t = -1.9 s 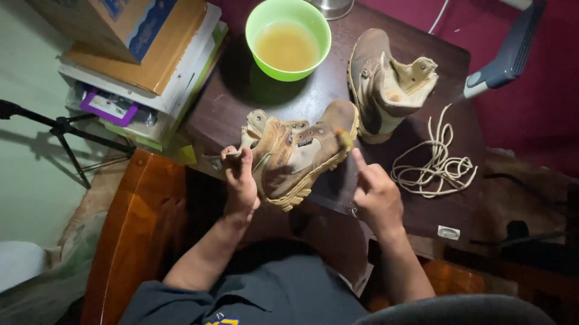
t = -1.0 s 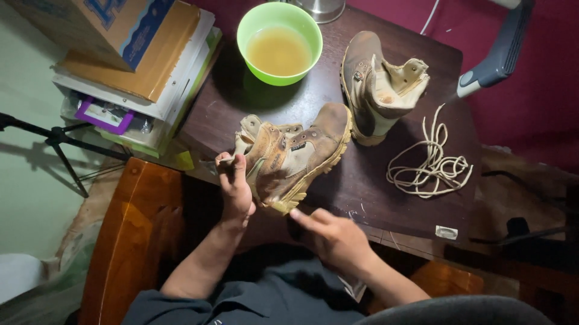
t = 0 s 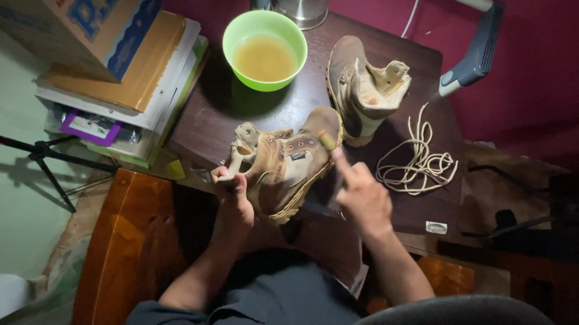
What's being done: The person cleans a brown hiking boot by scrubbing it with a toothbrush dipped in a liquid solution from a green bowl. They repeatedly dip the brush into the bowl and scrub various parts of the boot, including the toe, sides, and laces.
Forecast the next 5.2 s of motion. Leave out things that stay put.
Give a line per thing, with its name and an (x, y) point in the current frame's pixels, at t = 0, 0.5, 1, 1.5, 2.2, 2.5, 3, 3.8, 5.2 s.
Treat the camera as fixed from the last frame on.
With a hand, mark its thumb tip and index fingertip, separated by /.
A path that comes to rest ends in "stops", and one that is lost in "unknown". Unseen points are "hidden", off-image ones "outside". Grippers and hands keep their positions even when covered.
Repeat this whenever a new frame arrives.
brown hiking boot: (286, 166) (286, 164) (283, 163) (284, 165) (282, 163) (285, 164) (288, 174) (330, 170) (288, 158)
yellow-orange toothbrush: (334, 150) (308, 183) (325, 166) (280, 203) (332, 166) (328, 179) (373, 178) (405, 156) (313, 158)
left hand: (232, 175)/(224, 177) (230, 170)/(223, 173) (225, 165)/(222, 168) (227, 164)/(222, 170) (222, 165)/(219, 171) (235, 172)/(220, 143) (255, 207)/(252, 204) (352, 146)/(336, 136) (269, 136)/(277, 127)
right hand: (344, 189)/(332, 151) (332, 209)/(310, 188) (340, 194)/(327, 169) (303, 223)/(283, 206) (351, 197)/(335, 167) (349, 208)/(328, 180) (377, 201)/(378, 182) (346, 199)/(434, 160) (318, 211)/(320, 158)

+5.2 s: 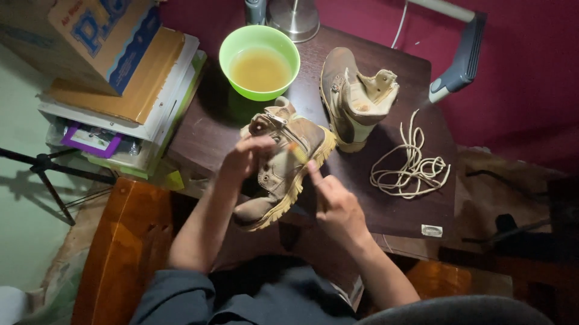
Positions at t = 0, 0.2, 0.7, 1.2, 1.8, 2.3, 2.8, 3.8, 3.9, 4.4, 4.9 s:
brown hiking boot: (284, 164) (285, 162) (285, 166) (285, 172) (294, 173) (295, 176) (295, 175) (293, 172) (291, 172) (289, 172) (285, 176)
yellow-orange toothbrush: (308, 162) (334, 138) (295, 185) (295, 198) (310, 161) (311, 166) (321, 150) (310, 130) (308, 136) (324, 123) (323, 137)
left hand: (265, 143)/(273, 135) (279, 152)/(283, 149) (269, 156)/(282, 136) (243, 136)/(279, 116) (239, 129)/(293, 114) (241, 130)/(297, 116) (294, 170)/(301, 135) (296, 173)/(295, 132) (293, 171)/(292, 130) (288, 170)/(289, 133) (272, 180)/(267, 148)
right hand: (313, 213)/(314, 163) (340, 175)/(335, 139) (325, 209)/(297, 186) (331, 211)/(299, 199) (348, 194)/(308, 174) (344, 187)/(310, 174) (342, 174)/(322, 153) (331, 154)/(311, 136) (330, 157)/(312, 138) (340, 152)/(324, 125) (337, 172)/(321, 138)

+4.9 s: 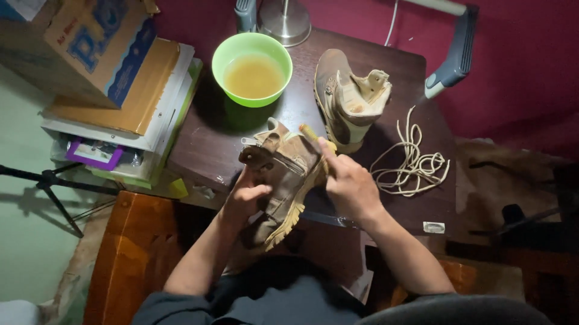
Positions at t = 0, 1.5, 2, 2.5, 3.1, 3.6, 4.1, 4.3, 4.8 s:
brown hiking boot: (283, 181) (286, 188) (284, 194) (287, 201) (289, 199) (293, 193) (295, 186) stops
yellow-orange toothbrush: (318, 141) (323, 178) (307, 149) (316, 131) (292, 168) (320, 161) (333, 179) (303, 155) (327, 173)
left hand: (271, 186)/(264, 154) (277, 185)/(277, 159) (280, 194)/(275, 155) (288, 202)/(282, 165) (276, 181)/(286, 166) (283, 153)/(297, 161) (274, 151)/(287, 148) (288, 152)/(298, 146) (284, 151)/(293, 149)
right hand: (334, 175)/(316, 142) (342, 203)/(324, 178) (323, 179)/(308, 143) (301, 159)/(300, 153) (283, 185)/(282, 183) (338, 188)/(324, 160) (353, 201)/(333, 177) (328, 180)/(306, 156) (347, 199)/(329, 172)

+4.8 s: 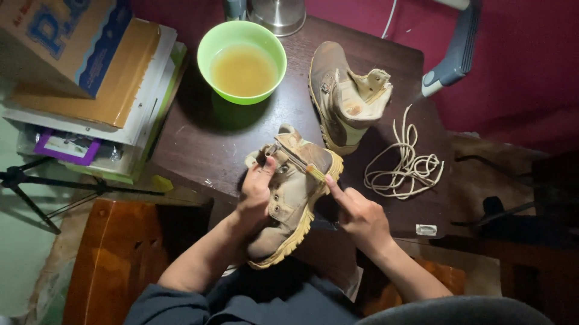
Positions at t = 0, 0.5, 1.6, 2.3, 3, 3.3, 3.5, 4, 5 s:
brown hiking boot: (291, 193) (290, 193) (291, 194) (290, 194) (295, 195) (292, 204) (285, 201) (287, 202) (286, 206)
yellow-orange toothbrush: (324, 179) (329, 185) (319, 180) (329, 185) (334, 187) (304, 152) (296, 166) (307, 160) (297, 130)
left hand: (279, 156)/(288, 152) (269, 153)/(278, 153) (267, 156)/(282, 154) (270, 160)/(283, 158) (273, 162)/(283, 156) (278, 167)/(289, 169) (264, 173)/(272, 174) (256, 173)/(268, 172) (266, 189)/(265, 178)
right hand: (343, 206)/(326, 178) (347, 210)/(332, 186) (340, 209)/(323, 181) (350, 214)/(333, 186) (356, 213)/(337, 186) (326, 189)/(313, 153) (317, 193)/(310, 162) (323, 185)/(309, 157) (281, 162)/(300, 112)

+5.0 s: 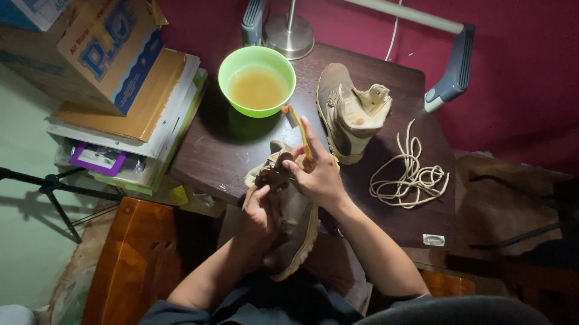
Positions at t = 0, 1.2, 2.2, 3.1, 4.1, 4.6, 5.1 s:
brown hiking boot: (291, 206) (291, 203) (292, 197) stops
yellow-orange toothbrush: (302, 135) (284, 185) (289, 208) (327, 184) (335, 160) (323, 173) (302, 195)
left hand: (274, 190)/(273, 181) (268, 198)/(272, 171) (252, 194)/(259, 165) (277, 181)/(273, 164) (277, 172)/(271, 159) (275, 173)/(270, 160) (268, 179)/(270, 167)
right hand: (287, 166)/(304, 119) (319, 192)/(291, 177) (321, 214)/(295, 197) (343, 214)/(322, 196) (352, 190)/(334, 163) (340, 197)/(318, 171) (329, 208)/(307, 188)

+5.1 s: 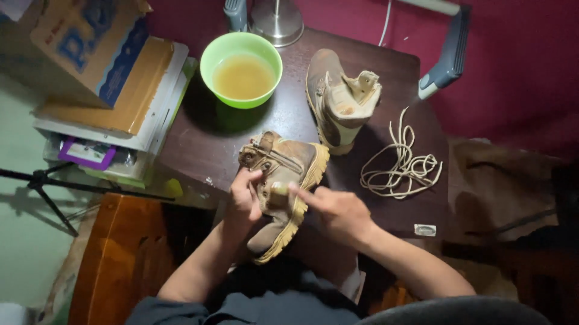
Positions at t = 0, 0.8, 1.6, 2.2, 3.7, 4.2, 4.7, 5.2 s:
brown hiking boot: (282, 188) (283, 191) (282, 195) (284, 190) (291, 185) (293, 179) (308, 176) (284, 178)
yellow-orange toothbrush: (290, 190) (273, 207) (279, 151) (319, 153) (348, 149) (361, 168) (359, 172) (324, 175)
left hand: (258, 173)/(260, 161) (244, 153)/(266, 146) (249, 156)/(270, 144) (244, 155)/(266, 146) (288, 165)/(285, 142) (285, 226)/(298, 216) (272, 184)/(276, 186) (261, 204)/(257, 204)
right hand: (318, 203)/(295, 183) (314, 207)/(277, 196) (306, 173)/(279, 155) (332, 181)/(313, 150) (366, 174)/(352, 146) (357, 189)/(367, 157) (329, 185)/(362, 155) (333, 205)/(320, 175)

